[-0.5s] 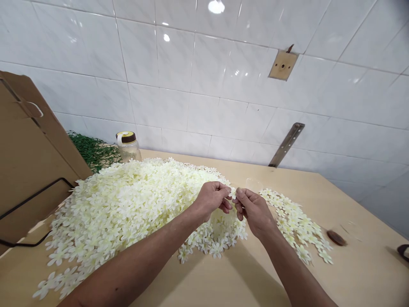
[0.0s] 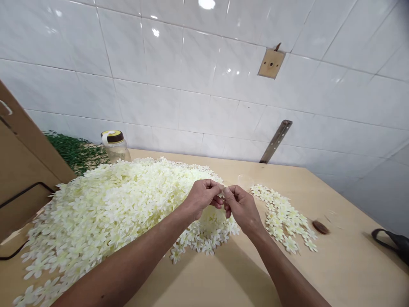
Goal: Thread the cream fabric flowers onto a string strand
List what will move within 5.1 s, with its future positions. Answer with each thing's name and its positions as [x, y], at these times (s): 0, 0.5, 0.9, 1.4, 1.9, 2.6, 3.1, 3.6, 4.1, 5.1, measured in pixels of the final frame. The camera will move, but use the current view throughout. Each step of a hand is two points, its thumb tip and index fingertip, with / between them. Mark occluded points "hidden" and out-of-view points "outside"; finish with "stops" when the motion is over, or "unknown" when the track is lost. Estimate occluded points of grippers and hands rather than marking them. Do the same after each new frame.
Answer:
left hand: [225, 187]/[222, 192] [224, 187]/[222, 194] [224, 185]/[221, 193] [225, 185]/[225, 194] [224, 190]/[224, 193] [220, 184]/[221, 186] [224, 188]/[224, 188] [229, 189]/[228, 195] [228, 191]/[224, 189] [218, 184]/[217, 185]
right hand: [226, 189]/[226, 199] [226, 190]/[226, 200] [227, 188]/[226, 200] [231, 186]/[233, 202] [231, 185]/[230, 198] [231, 186]/[225, 186] [227, 188]/[225, 195] [230, 186]/[234, 202] [230, 186]/[230, 202] [229, 187]/[226, 188]

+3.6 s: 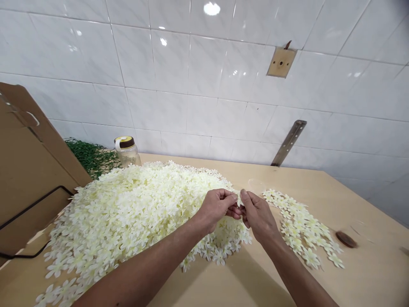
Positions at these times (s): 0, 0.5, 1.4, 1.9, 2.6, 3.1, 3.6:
left hand: [240, 195]/[239, 202] [239, 198]/[234, 195] [228, 189]/[227, 191] [235, 194]/[233, 197] [233, 195]/[234, 199] [232, 196]/[232, 197] [237, 194]/[236, 196]
right hand: [241, 191]/[245, 208] [240, 192]/[242, 209] [240, 192]/[236, 194] [235, 195]/[232, 197] [236, 193]/[239, 206] [233, 197]/[236, 203] unknown

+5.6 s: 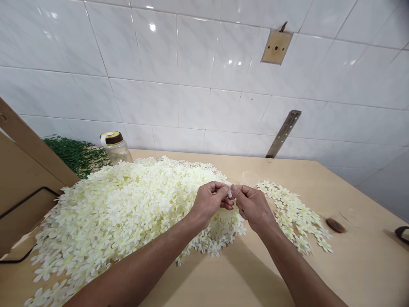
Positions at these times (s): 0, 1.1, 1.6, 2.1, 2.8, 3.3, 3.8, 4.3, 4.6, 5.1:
cream fabric flower: [230, 191] [227, 189] [228, 190] [229, 190] [227, 191] [230, 191] [230, 189] [231, 187] [237, 184] [234, 185]
left hand: [229, 188]/[230, 191] [221, 181]/[220, 186] [227, 187]/[226, 193] [228, 186]/[227, 193] [228, 187]/[227, 194] [230, 186]/[230, 191] [225, 188]/[227, 187] [226, 186]/[225, 192] [221, 185]/[221, 190] [218, 182]/[217, 191]

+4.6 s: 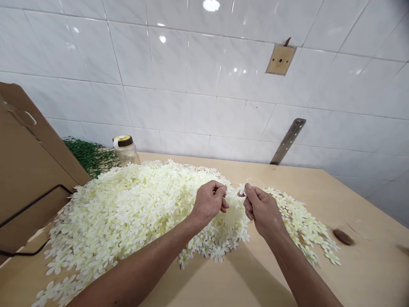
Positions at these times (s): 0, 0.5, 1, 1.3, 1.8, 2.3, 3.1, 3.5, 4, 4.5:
cream fabric flower: [241, 189] [239, 190] [235, 191] [234, 193] [233, 194] [234, 195] [232, 192] [233, 193] [228, 188] [231, 193]
left hand: [225, 189]/[226, 194] [223, 187]/[221, 195] [226, 189]/[227, 195] [233, 191]/[233, 199] [232, 191]/[229, 199] [233, 189]/[233, 198] [229, 191]/[229, 195] [222, 187]/[223, 190] [223, 187]/[224, 188] [228, 192]/[229, 195]
right hand: [246, 184]/[245, 198] [243, 186]/[241, 198] [240, 188]/[239, 198] [238, 189]/[235, 199] [235, 194]/[236, 201] [238, 191]/[236, 204] [238, 190]/[233, 200] [240, 189]/[238, 196] [236, 192]/[232, 193] [234, 193]/[235, 198]

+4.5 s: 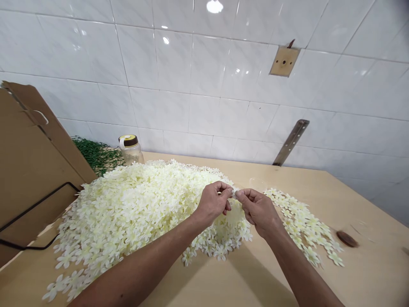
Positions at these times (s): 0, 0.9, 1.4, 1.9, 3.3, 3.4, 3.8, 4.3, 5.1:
left hand: [232, 191]/[232, 194] [226, 185]/[226, 189] [225, 182]/[224, 186] [230, 188]/[230, 192] [229, 187]/[228, 189] [227, 186]/[226, 188] [227, 185]/[225, 189] [232, 188]/[231, 191] [233, 189]/[230, 196]
right hand: [237, 192]/[238, 198] [244, 188]/[244, 196] [245, 187]/[243, 199] [239, 191]/[235, 191] [239, 192]/[239, 193] [239, 193]/[240, 193] [240, 192]/[241, 195] stops

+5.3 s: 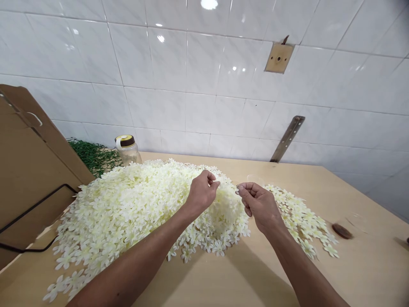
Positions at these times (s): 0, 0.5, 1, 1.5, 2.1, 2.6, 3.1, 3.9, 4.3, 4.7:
left hand: [222, 182]/[218, 184] [235, 190]/[233, 194] [232, 191]/[234, 190] [233, 193]/[233, 191] [233, 194]/[233, 194] [221, 184]/[221, 185] [266, 241]/[271, 247] [281, 251]/[273, 234] [274, 249]/[267, 231] [274, 245]/[275, 236]
right hand: [238, 188]/[239, 191] [238, 187]/[237, 192] [238, 187]/[237, 194] [240, 186]/[239, 195] [241, 186]/[239, 194] [259, 179]/[254, 182] [281, 189]/[284, 198] [273, 189]/[271, 190] [269, 195]/[267, 191] [281, 186]/[278, 185]

